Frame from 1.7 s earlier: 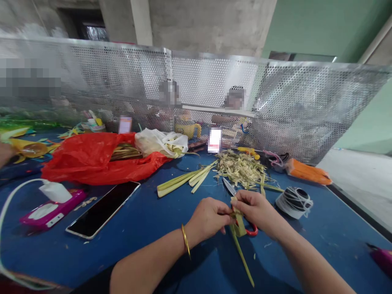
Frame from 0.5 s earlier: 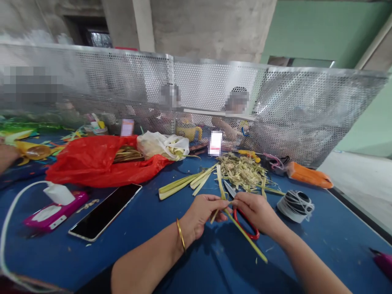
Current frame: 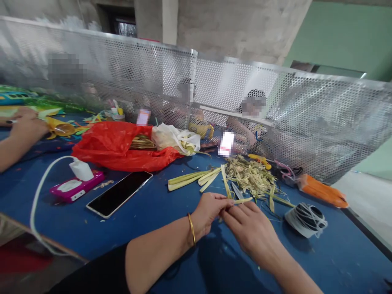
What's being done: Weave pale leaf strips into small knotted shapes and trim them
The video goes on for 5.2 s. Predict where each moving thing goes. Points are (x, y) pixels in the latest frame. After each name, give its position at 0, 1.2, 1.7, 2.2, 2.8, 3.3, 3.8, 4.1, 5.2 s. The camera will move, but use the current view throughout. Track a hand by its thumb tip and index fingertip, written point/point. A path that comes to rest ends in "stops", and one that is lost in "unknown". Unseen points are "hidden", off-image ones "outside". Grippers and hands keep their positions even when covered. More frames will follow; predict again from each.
partly woven pale leaf strip: (230, 202) (230, 201) (228, 198) (234, 208) (237, 216) (240, 223) (232, 203) stops
left hand: (239, 202)/(235, 205) (235, 199)/(235, 202) (234, 195)/(233, 198) (240, 201)/(240, 208) (246, 214)/(242, 220) (252, 228)/(247, 232) (238, 208)/(236, 205) (235, 207)/(231, 197) (238, 203)/(235, 203)
right hand: (230, 219)/(222, 214) (214, 246)/(212, 244) (235, 211)/(240, 223) (243, 197)/(241, 206) (254, 193)/(257, 185) (238, 204)/(238, 211) (228, 225)/(223, 223) (227, 230)/(226, 235) (242, 203)/(243, 215)

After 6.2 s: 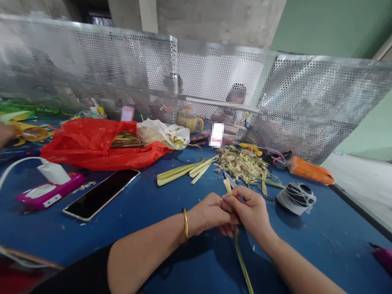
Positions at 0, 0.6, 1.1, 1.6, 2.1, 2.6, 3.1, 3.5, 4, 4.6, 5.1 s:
partly woven pale leaf strip: (233, 210) (225, 188) (228, 189) (227, 197) (230, 205) (224, 189) (220, 187) (225, 188) (221, 186) (227, 192) (226, 193)
left hand: (241, 223)/(241, 229) (227, 189)/(231, 186) (227, 180)/(232, 191) (237, 197)/(235, 203) (235, 199)/(236, 210) (226, 190)/(234, 187) (229, 187)/(230, 183) (229, 189)/(232, 185) (225, 186)/(222, 182) (232, 196)/(230, 195) (232, 195)/(230, 193)
right hand: (227, 196)/(231, 206) (232, 190)/(230, 193) (237, 188)/(230, 188) (233, 191)/(232, 192) (237, 187)/(237, 193) (235, 193)/(235, 200) (224, 203)/(218, 199) (235, 190)/(232, 195) (227, 190)/(229, 199) (232, 189)/(237, 198) (230, 192)/(234, 198)

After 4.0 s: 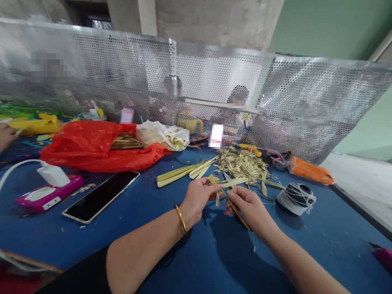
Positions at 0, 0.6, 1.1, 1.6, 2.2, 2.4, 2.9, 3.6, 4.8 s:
partly woven pale leaf strip: (220, 187) (227, 193) (226, 193) (221, 189) (224, 194) (225, 196) (228, 197) (237, 214) (225, 198)
left hand: (225, 186)/(222, 183) (232, 197)/(230, 195) (232, 196)/(230, 193) (224, 189)/(219, 185) (227, 196)/(221, 190) (229, 198)/(223, 192) (231, 200)/(225, 194) (240, 220)/(241, 222) (235, 202)/(230, 205)
right hand: (227, 190)/(229, 199) (232, 189)/(237, 198) (230, 193)/(234, 199) (242, 194)/(235, 191) (232, 192)/(236, 205) (231, 201)/(239, 214) (234, 204)/(240, 214) (231, 194)/(238, 204) (232, 191)/(236, 202)

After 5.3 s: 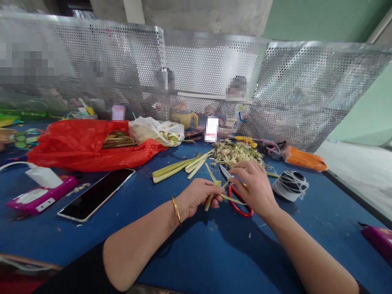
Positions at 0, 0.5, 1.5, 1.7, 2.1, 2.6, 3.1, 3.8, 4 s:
partly woven pale leaf strip: (219, 189) (218, 182) (216, 183) (216, 182) (216, 183) (227, 199) (230, 205) (224, 194) (219, 184)
left hand: (227, 190)/(223, 194) (226, 185)/(219, 187) (226, 182)/(218, 185) (221, 178)/(218, 183) (221, 177)/(220, 183) (235, 198)/(226, 208) (237, 207)/(227, 212) (232, 191)/(230, 199) (223, 179)/(225, 187)
right hand: (229, 179)/(228, 180) (218, 196)/(219, 203) (230, 187)/(236, 199) (231, 188)/(237, 199) (228, 192)/(234, 202) (224, 185)/(229, 193) (225, 182)/(227, 189) (227, 178)/(233, 188) (235, 175)/(232, 180)

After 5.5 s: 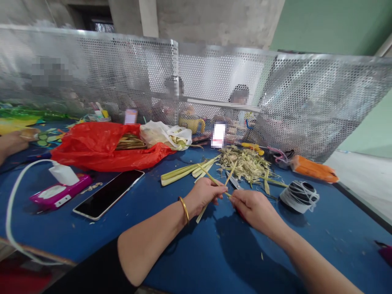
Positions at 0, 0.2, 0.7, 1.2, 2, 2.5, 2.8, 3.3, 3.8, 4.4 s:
partly woven pale leaf strip: (223, 188) (225, 188) (232, 203) (225, 188) (227, 192) (229, 188) (227, 186) (223, 190) (235, 220) (225, 191)
left hand: (231, 189)/(228, 192) (228, 181)/(229, 190) (239, 204)/(232, 208) (227, 184)/(231, 186) (232, 187)/(234, 187) (231, 186)/(235, 188) (229, 183)/(233, 185) (228, 186)/(228, 192) (242, 218)/(240, 232) (226, 190)/(230, 192)
right hand: (231, 198)/(235, 210) (232, 192)/(235, 204) (231, 188)/(237, 197) (233, 191)/(229, 192) (240, 186)/(234, 184) (232, 191)/(230, 199) (234, 186)/(231, 192) (228, 201)/(230, 211) (236, 187)/(243, 196) (235, 193)/(232, 196)

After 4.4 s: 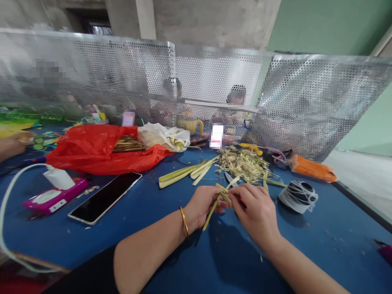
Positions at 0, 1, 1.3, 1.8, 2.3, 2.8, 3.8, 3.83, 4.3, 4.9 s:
left hand: (224, 191)/(228, 193) (231, 193)/(233, 194) (234, 194)/(232, 196) (221, 186)/(220, 186) (228, 192)/(223, 191) (227, 192)/(226, 192) (225, 189)/(223, 188) (225, 188)/(223, 188) (233, 195)/(224, 191) (227, 198)/(223, 194)
right hand: (232, 194)/(230, 197) (232, 190)/(233, 193) (230, 193)/(231, 197) (227, 198)/(224, 193) (229, 208)/(222, 201) (233, 194)/(229, 198) (234, 195)/(231, 192) (234, 195)/(231, 190) (234, 186)/(232, 192) (234, 198)/(235, 203)

